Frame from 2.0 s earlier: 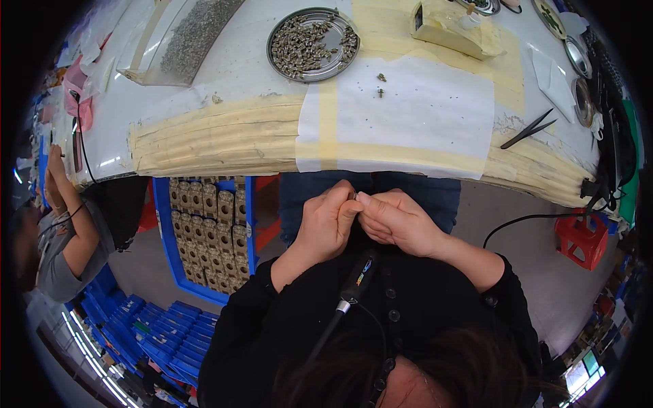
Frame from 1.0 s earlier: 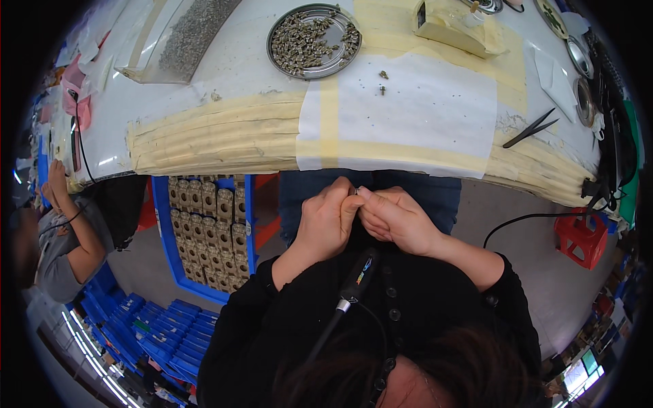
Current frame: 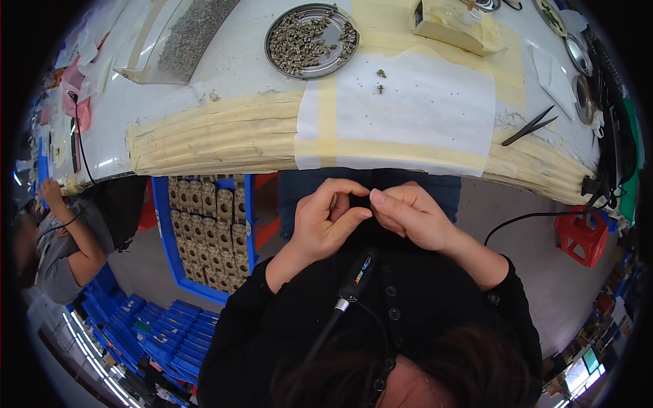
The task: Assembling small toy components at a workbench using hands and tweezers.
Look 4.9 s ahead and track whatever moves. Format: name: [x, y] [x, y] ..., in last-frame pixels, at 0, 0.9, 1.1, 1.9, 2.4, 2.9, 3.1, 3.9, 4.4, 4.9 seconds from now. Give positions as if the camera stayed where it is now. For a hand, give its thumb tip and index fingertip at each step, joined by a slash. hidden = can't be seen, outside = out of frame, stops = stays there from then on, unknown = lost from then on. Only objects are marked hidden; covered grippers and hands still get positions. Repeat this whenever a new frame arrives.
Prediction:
slim metal blade tool: [334, 202] [332, 215] [333, 217] [327, 200] [322, 195] [346, 200] [354, 208] [359, 209] stops
left hand: [368, 210]/[360, 189] [359, 198]/[364, 185] [358, 197]/[364, 184] [367, 202]/[366, 172] [355, 212]/[371, 206] [382, 233]/[348, 212] [383, 239]/[347, 212] [383, 233]/[349, 212] [385, 231]/[354, 215] [384, 229]/[355, 214]
right hand: [376, 192]/[399, 227] [369, 195]/[386, 210] [371, 193]/[388, 208] [382, 186]/[403, 224] [373, 217]/[396, 246] [375, 218]/[403, 238] [377, 223]/[406, 237] [376, 221]/[403, 235] stops

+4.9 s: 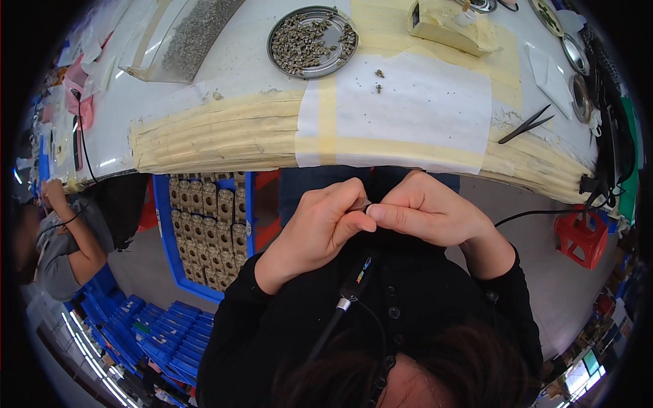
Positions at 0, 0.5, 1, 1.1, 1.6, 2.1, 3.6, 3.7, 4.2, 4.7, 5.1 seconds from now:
slim metal blade tool: [360, 206] [362, 207] [362, 207] [362, 206] [361, 203] [361, 205] [351, 180] [352, 180] [348, 187] [365, 199] [371, 198]
left hand: [383, 225]/[354, 211] [385, 224]/[355, 212] [384, 222]/[357, 212] [384, 221]/[356, 212] [384, 222]/[355, 208] [383, 221]/[353, 210] [365, 191]/[364, 181] [366, 189]/[365, 180] [360, 196]/[369, 192] [383, 211]/[386, 155] [384, 217]/[387, 164]
right hand: [376, 215]/[400, 232] [377, 215]/[399, 233] [378, 214]/[402, 231] [378, 213]/[403, 230] [376, 211]/[402, 233] [375, 210]/[405, 231] [396, 165]/[414, 225] [396, 166]/[415, 225] [408, 168]/[406, 213] [402, 172]/[418, 240] [396, 180]/[422, 245]

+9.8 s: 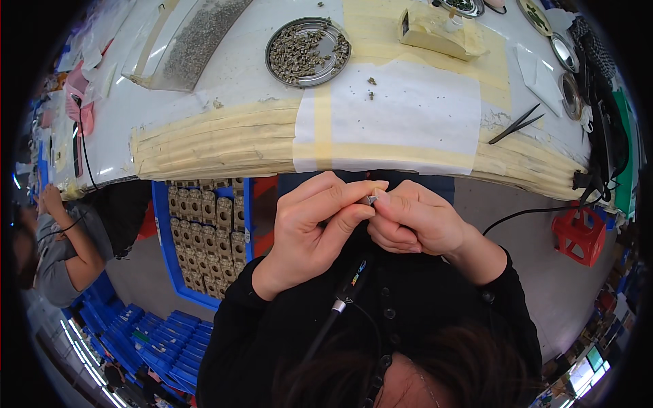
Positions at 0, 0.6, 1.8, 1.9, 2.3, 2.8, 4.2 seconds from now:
slim metal blade tool: [366, 201] [365, 208] [365, 209] [365, 208] [365, 210] [364, 212] [333, 194]
left hand: [368, 207]/[376, 181] [366, 216]/[373, 188] [368, 218]/[377, 185] [367, 219]/[377, 187] [366, 220]/[375, 193] [364, 221]/[374, 198] [365, 202]/[372, 200]
right hand: [382, 188]/[418, 239] [379, 195]/[414, 242] [381, 195]/[410, 241] [381, 195]/[410, 241] [380, 198]/[409, 242] [378, 202]/[408, 243] [374, 213]/[389, 225]

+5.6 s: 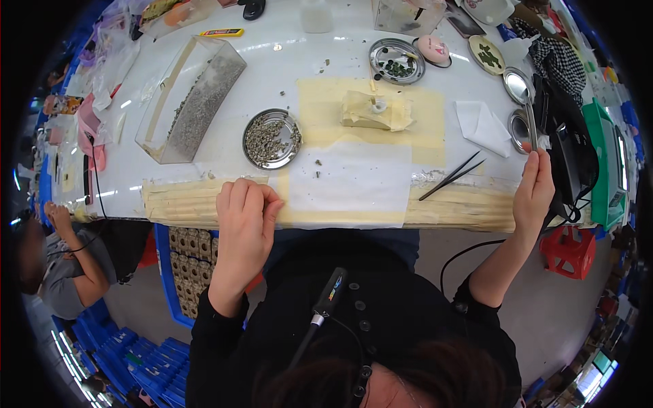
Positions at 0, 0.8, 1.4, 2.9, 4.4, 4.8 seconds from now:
slim metal blade tool: [532, 126] [491, 121] stops
black tweezers: [450, 178] [450, 178] [447, 181] [433, 161] stops
left hand: [275, 201]/[270, 199] [264, 257]/[262, 238] [276, 148]/[275, 136] [268, 143]/[267, 136] [324, 171]/[325, 154] [326, 176]/[326, 159]
right hand: [536, 156]/[528, 149] [516, 148]/[511, 138] [463, 185]/[461, 170] [340, 174]/[339, 167] [344, 166]/[344, 158] [343, 166]/[340, 162]

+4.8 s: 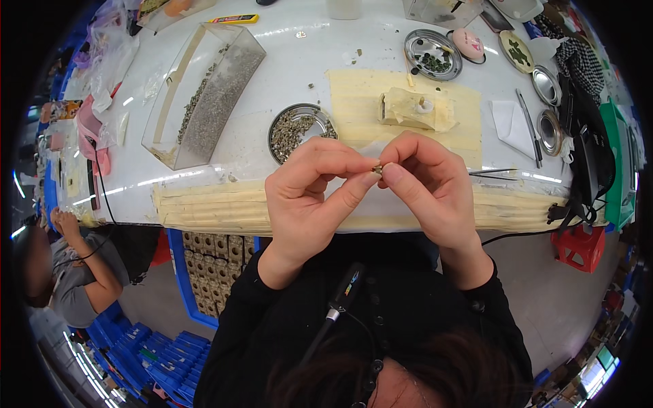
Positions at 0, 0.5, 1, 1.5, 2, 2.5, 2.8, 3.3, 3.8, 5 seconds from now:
small metal toy component: [377, 169] [381, 173] [379, 175] [380, 174] [380, 180] [377, 174] [378, 171] [378, 178] [379, 177] [393, 159]
needle applicator with taped handle: [410, 81] [410, 81] [410, 81] [410, 81] [410, 81] [410, 81] [410, 81] [410, 81] [410, 81] [450, 151]
left hand: [368, 183]/[369, 166] [371, 184]/[374, 165] [367, 185]/[369, 167] [369, 185]/[369, 164] [369, 190]/[368, 175] [370, 183]/[365, 173] [366, 179]/[365, 165] [368, 185]/[368, 170] [368, 185]/[367, 170] [385, 166]/[379, 155]
right hand: [388, 174]/[383, 169] [390, 179]/[397, 170] [391, 180]/[397, 170] [389, 179]/[396, 171] [385, 183]/[392, 175] [387, 179]/[396, 169] [388, 173]/[397, 166] [389, 175]/[387, 172] [385, 177]/[382, 178] [465, 149]/[459, 134]

